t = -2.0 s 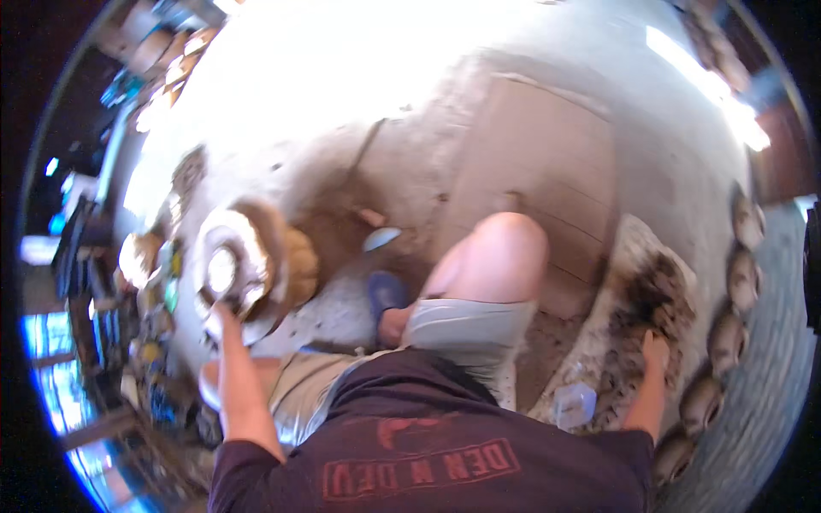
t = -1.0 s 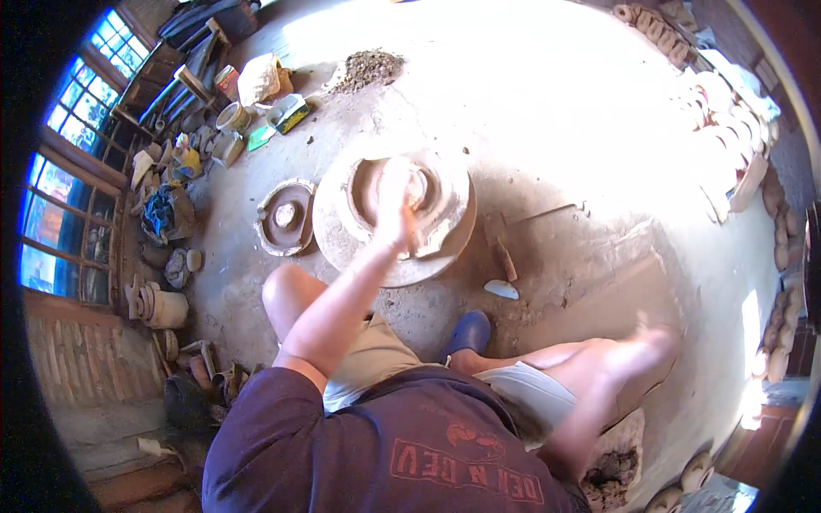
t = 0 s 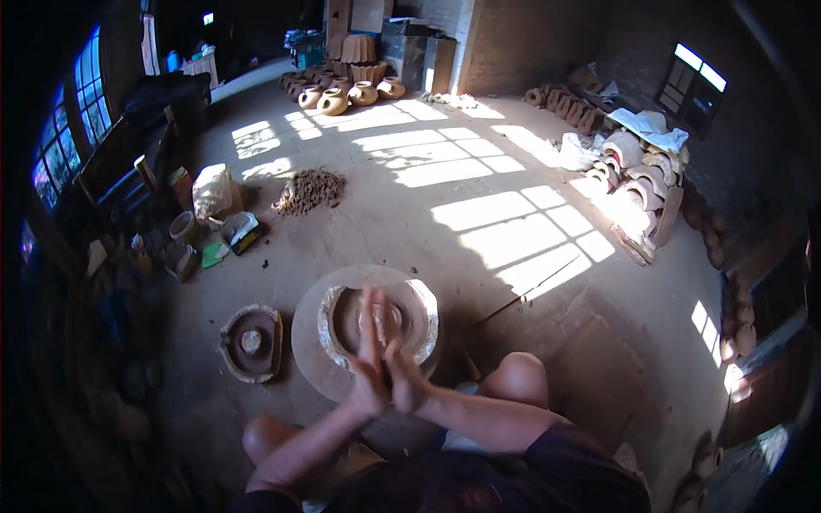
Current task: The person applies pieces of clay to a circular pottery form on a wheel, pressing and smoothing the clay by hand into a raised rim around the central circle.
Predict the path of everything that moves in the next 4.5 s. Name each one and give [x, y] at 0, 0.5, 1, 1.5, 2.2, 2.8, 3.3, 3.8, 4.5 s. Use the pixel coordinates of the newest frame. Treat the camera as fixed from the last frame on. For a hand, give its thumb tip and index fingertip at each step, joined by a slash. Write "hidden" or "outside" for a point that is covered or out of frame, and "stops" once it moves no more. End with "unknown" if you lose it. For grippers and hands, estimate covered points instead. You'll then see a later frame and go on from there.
large clay-lined plaster mold: [377, 323] [377, 323] [377, 323] [377, 323] [377, 327] [361, 326] [361, 328] [359, 332] [356, 336]
small rolled clay coil: hidden hidden [384, 385] [376, 361] [452, 327] [366, 297] [362, 300] [370, 302] [377, 310]
left hand: [345, 359]/[370, 293] [322, 358]/[351, 303] [363, 380]/[353, 319] [357, 344]/[351, 311] [328, 318]/[329, 326] [310, 316]/[306, 309] [314, 312]/[309, 301] [308, 317]/[304, 313] [308, 320]/[307, 314]
right hand: [390, 353]/[387, 296] [386, 364]/[379, 312] [410, 340]/[384, 316] [384, 327]/[371, 306] [434, 298]/[432, 301] [365, 300]/[358, 285] [373, 299]/[357, 299] [378, 303]/[366, 300] [384, 314]/[373, 303]

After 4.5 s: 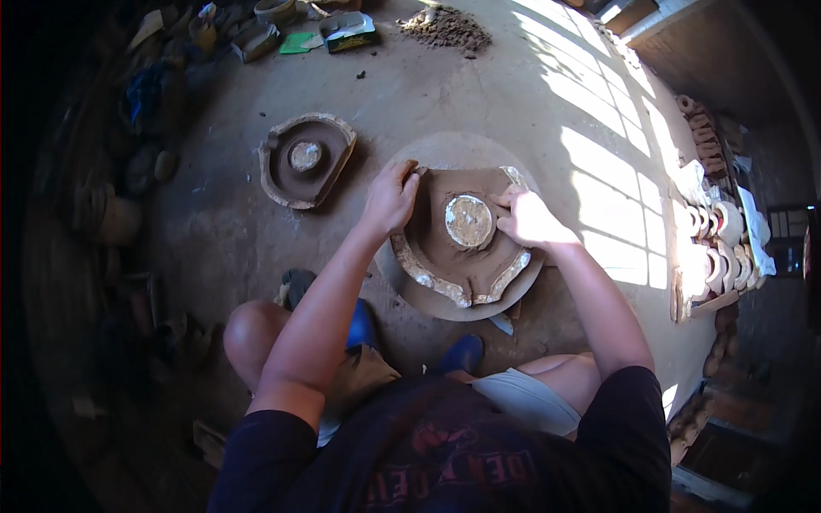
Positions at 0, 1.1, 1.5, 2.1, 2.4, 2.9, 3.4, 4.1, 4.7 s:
large clay-lined plaster mold: [467, 228] [474, 227] [478, 229] [484, 225] [487, 226] [488, 223] [493, 216] [488, 211] [484, 209]
small rolled clay coil: [498, 209] [505, 229] [506, 230] [514, 222] [520, 227] [524, 225] [530, 219] [526, 218] [525, 214]
left hand: [415, 175]/[414, 164] [414, 237]/[400, 240] [435, 274]/[420, 270] [421, 181]/[416, 171] [421, 187]/[419, 180] [422, 221]/[412, 209] [437, 255]/[423, 260] [466, 274]/[455, 278] [480, 274]/[485, 304]
right hand: [506, 220]/[496, 197] [504, 243]/[503, 221] [507, 240]/[510, 220] [515, 231]/[514, 214] [520, 236]/[523, 222] [526, 232]/[529, 221] [528, 227]/[530, 208] [527, 234]/[532, 222] [528, 226]/[527, 219]

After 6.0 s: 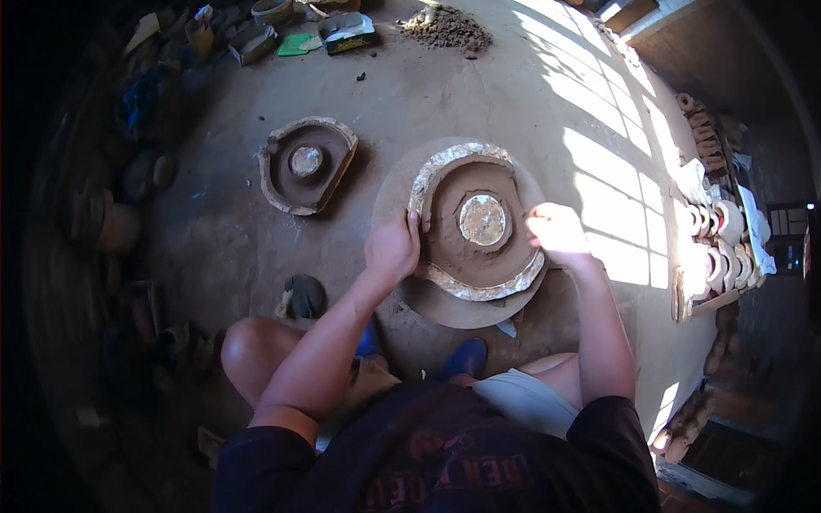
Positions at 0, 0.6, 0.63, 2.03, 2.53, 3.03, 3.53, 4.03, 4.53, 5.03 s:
left hand: [415, 215]/[404, 218] [417, 222]/[403, 203] [417, 222]/[403, 204] [429, 181]/[425, 173] [405, 160]/[393, 150] [410, 218]/[389, 199] [414, 220]/[400, 200] [417, 224]/[404, 203] [410, 200]/[410, 186] [422, 229]/[410, 204]
right hand: [529, 223]/[526, 222] [515, 224]/[519, 214] [510, 224]/[516, 213] [474, 237]/[455, 194] [470, 230]/[446, 194] [474, 253]/[446, 220] [476, 244]/[446, 210] [474, 238]/[444, 209] [492, 264]/[456, 242] [463, 211]/[462, 219]

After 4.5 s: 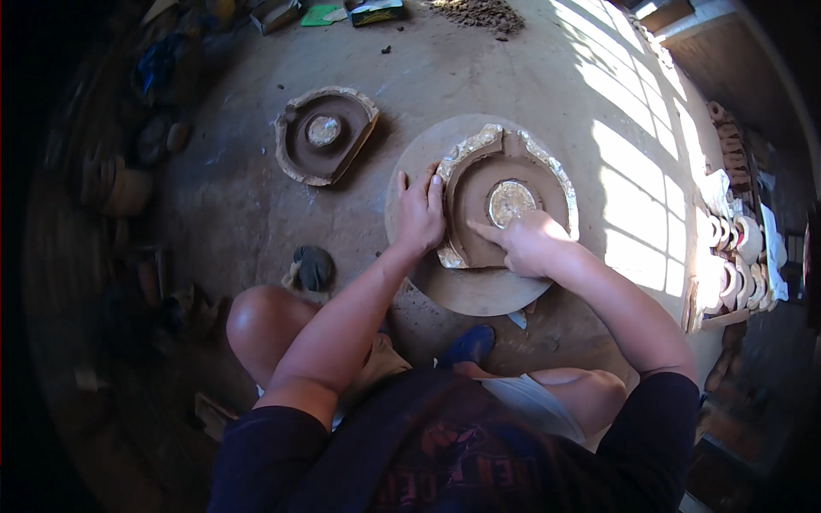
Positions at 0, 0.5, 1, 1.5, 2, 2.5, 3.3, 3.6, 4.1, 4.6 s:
left hand: [436, 177]/[436, 162] [446, 210]/[435, 182] [458, 237]/[435, 204] [439, 199]/[438, 181] [457, 219]/[442, 198] [486, 268]/[477, 268] [440, 211]/[425, 199] [441, 208]/[428, 194] [440, 211]/[420, 191] [435, 185]/[428, 167]
right hand: [518, 255]/[481, 227] [493, 194]/[491, 203] [474, 209]/[468, 212] [534, 250]/[533, 253] [512, 277]/[521, 282] [499, 299]/[504, 290] [518, 282]/[522, 273] [499, 263]/[502, 256] [484, 243]/[495, 249] [512, 254]/[561, 204]

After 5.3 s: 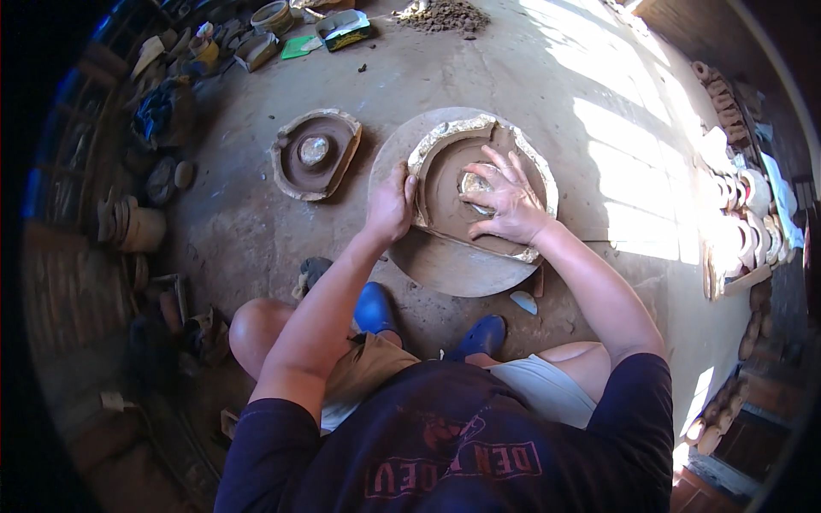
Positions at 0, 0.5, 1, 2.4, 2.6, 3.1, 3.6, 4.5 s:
large clay-lined plaster mold: [482, 187] [483, 182] [487, 179] [487, 183] [488, 183] [495, 185] [501, 180] [438, 145]
round pottery wheel: [462, 203] [462, 202] [465, 201] [466, 201] [469, 200] [482, 200] [503, 203] [477, 206]
left hand: [413, 177]/[407, 165] [415, 187]/[409, 178] [412, 200]/[410, 189] [410, 197]/[408, 187] [410, 198]/[408, 187] [426, 227]/[427, 224] [455, 218]/[466, 227] [401, 178]/[384, 186]
right hand: [475, 238]/[466, 201] [460, 225]/[463, 211] [442, 182]/[450, 186] [446, 215]/[450, 217] [444, 224]/[452, 225] [494, 270]/[498, 259] [520, 310]/[516, 303] [538, 503]/[534, 511]

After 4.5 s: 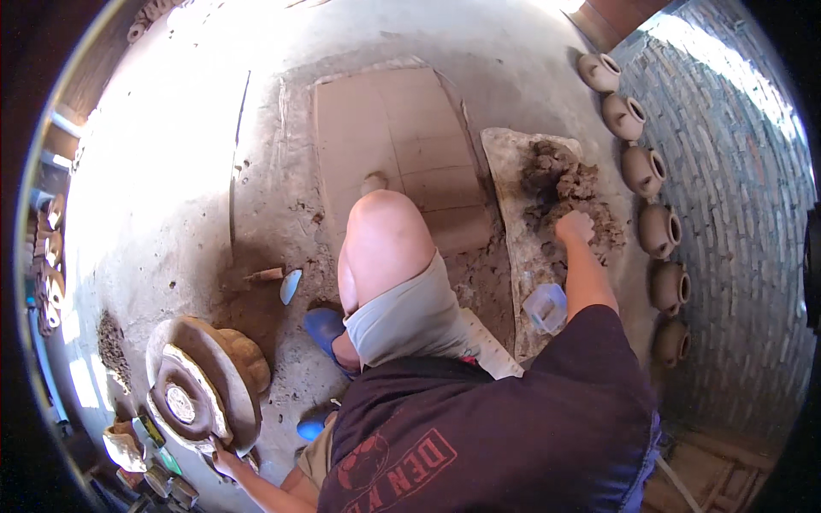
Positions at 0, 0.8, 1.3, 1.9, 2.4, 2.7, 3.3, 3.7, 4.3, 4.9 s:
large clay-lined plaster mold: [186, 400] [180, 405] [189, 396] [190, 401] [190, 401] [190, 401] [189, 398] [193, 387] stops
small lump of clay: hidden hidden hidden [241, 407] [236, 435] [229, 429] [200, 411] [197, 389] [217, 405] [222, 413]
left hand: [210, 431]/[222, 435] [216, 432]/[224, 433] [219, 416]/[230, 427] [221, 431]/[248, 403] [229, 431]/[249, 419] [221, 432]/[240, 421] [212, 441]/[216, 431] [213, 433]/[221, 426] [222, 422]/[228, 421] [221, 424]/[226, 420]
right hand: [563, 219]/[577, 219] [554, 214]/[567, 212] [552, 192]/[555, 189] [247, 412]/[242, 408] [243, 444]/[235, 438] [236, 434]/[228, 431] [203, 420]/[204, 413] [203, 403]/[201, 396] [221, 416]/[217, 408] [231, 424]/[227, 415]

